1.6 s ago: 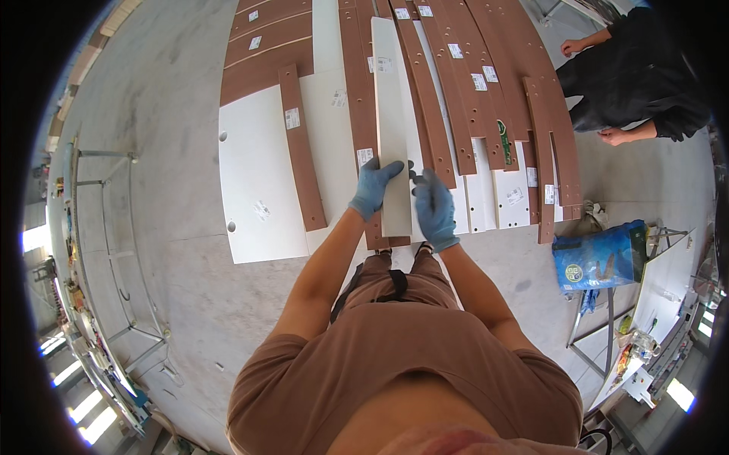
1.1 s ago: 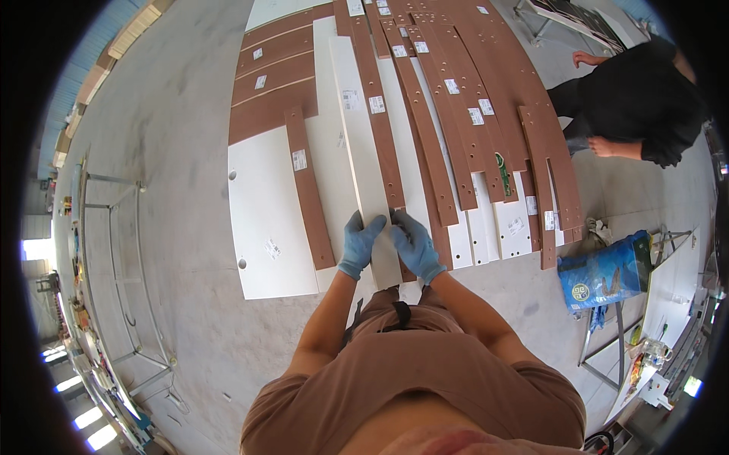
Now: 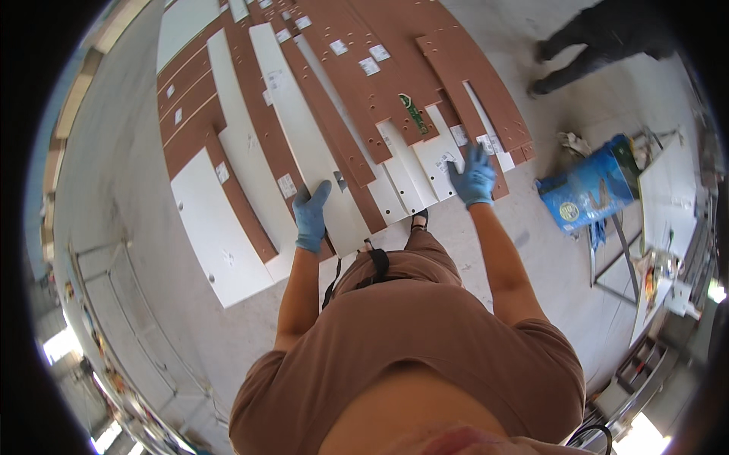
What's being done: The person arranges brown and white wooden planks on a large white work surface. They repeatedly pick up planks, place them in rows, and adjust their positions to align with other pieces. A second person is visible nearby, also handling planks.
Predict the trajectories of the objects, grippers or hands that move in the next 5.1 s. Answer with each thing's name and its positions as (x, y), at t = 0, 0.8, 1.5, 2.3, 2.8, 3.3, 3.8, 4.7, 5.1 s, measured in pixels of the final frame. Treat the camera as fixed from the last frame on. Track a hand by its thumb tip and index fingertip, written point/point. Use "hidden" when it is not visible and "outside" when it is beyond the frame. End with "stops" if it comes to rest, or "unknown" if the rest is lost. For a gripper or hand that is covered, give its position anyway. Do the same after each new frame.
long narrow white plank: (304, 136) (270, 177) (244, 208) (251, 190) (287, 173) (375, 180) (419, 210) (453, 179) (443, 133)
narrow brown plank with label: (465, 110) (405, 107) (304, 108) stops
left hand: (325, 183)/(326, 175) (300, 215)/(303, 207) (271, 247)/(275, 238) (273, 242)/(278, 233) (300, 233)/(305, 223) (331, 237)/(341, 227) (358, 254)/(364, 245) (385, 236)/(383, 198) (392, 213)/(383, 177)
right hand: (448, 164)/(470, 144) (417, 160)/(428, 142) (312, 142)/(321, 123) (337, 181)/(330, 152) (334, 178)/(328, 155) (407, 163)/(406, 158) (453, 197)/(454, 200) (528, 175)/(527, 176) (527, 141)/(523, 142)

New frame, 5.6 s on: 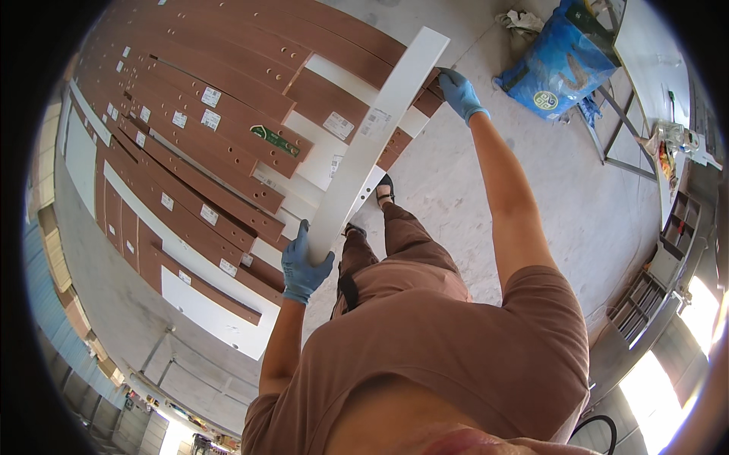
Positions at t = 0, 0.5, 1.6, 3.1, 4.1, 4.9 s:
long narrow white plank: (364, 148) (379, 171) (380, 181) (375, 186) (361, 195) (368, 186)
short brown plank with label: (203, 289) (203, 289) (203, 289) (199, 285) (314, 206) (325, 194)
left hand: (328, 254)/(303, 221) (330, 256)/(308, 223) (314, 283)/(285, 270) (236, 293)/(219, 305) (302, 256)/(293, 235) (349, 240)/(319, 208)
right hand: (441, 76)/(438, 72) (470, 76)/(474, 68) (459, 74)/(465, 62) (418, 127)/(428, 108) (417, 160)/(426, 142) (401, 144)/(409, 137)

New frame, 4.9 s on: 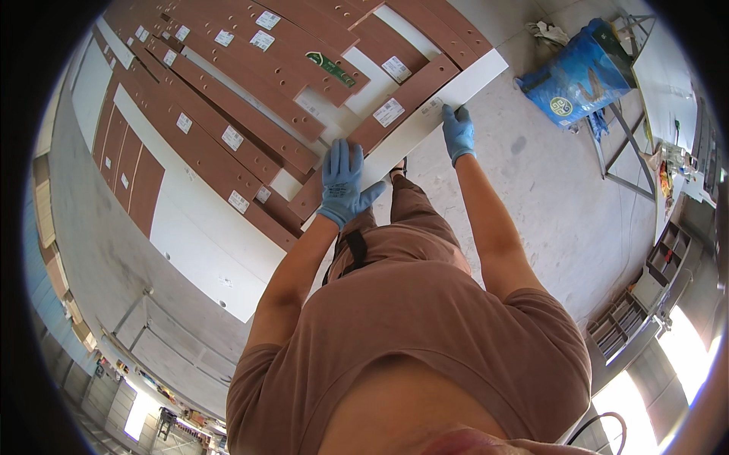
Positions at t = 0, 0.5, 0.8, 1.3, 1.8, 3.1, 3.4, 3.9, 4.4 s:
left hand: (382, 186)/(358, 146) (379, 183)/(361, 144) (378, 184)/(360, 146) (376, 185)/(358, 150) (377, 186)/(360, 153) (296, 249)/(270, 252) (251, 235)/(231, 230) (304, 296)/(286, 281) (307, 287)/(301, 274)
right hand: (444, 105)/(449, 103) (440, 108)/(446, 107) (476, 79)/(502, 72) (478, 46)/(478, 47) (479, 49)/(480, 48) (448, 155)/(459, 141) (437, 176)/(445, 161) (433, 189)/(439, 175) (436, 204)/(439, 198)

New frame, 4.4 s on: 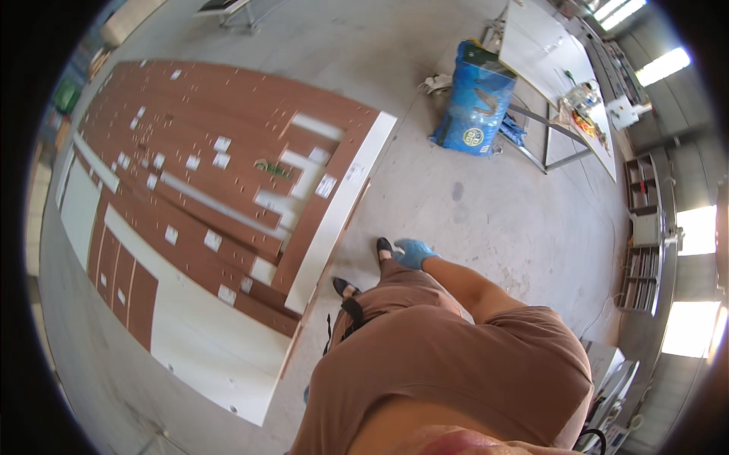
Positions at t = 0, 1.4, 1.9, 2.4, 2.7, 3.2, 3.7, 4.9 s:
left hand: (313, 378)/(303, 366) (424, 86)/(420, 78) (397, 91)/(395, 96) (347, 89)/(347, 96) (307, 44)/(306, 49) (296, 52)/(299, 60) (227, 43)/(230, 50) (152, 59)/(154, 62)
right hand: (394, 253)/(396, 249) (458, 145)/(456, 150) (460, 96)/(461, 100) (409, 53)/(410, 58) (396, 50)/(400, 54) (324, 19)/(323, 20) (262, 17)/(264, 21) (198, 22)/(202, 24)

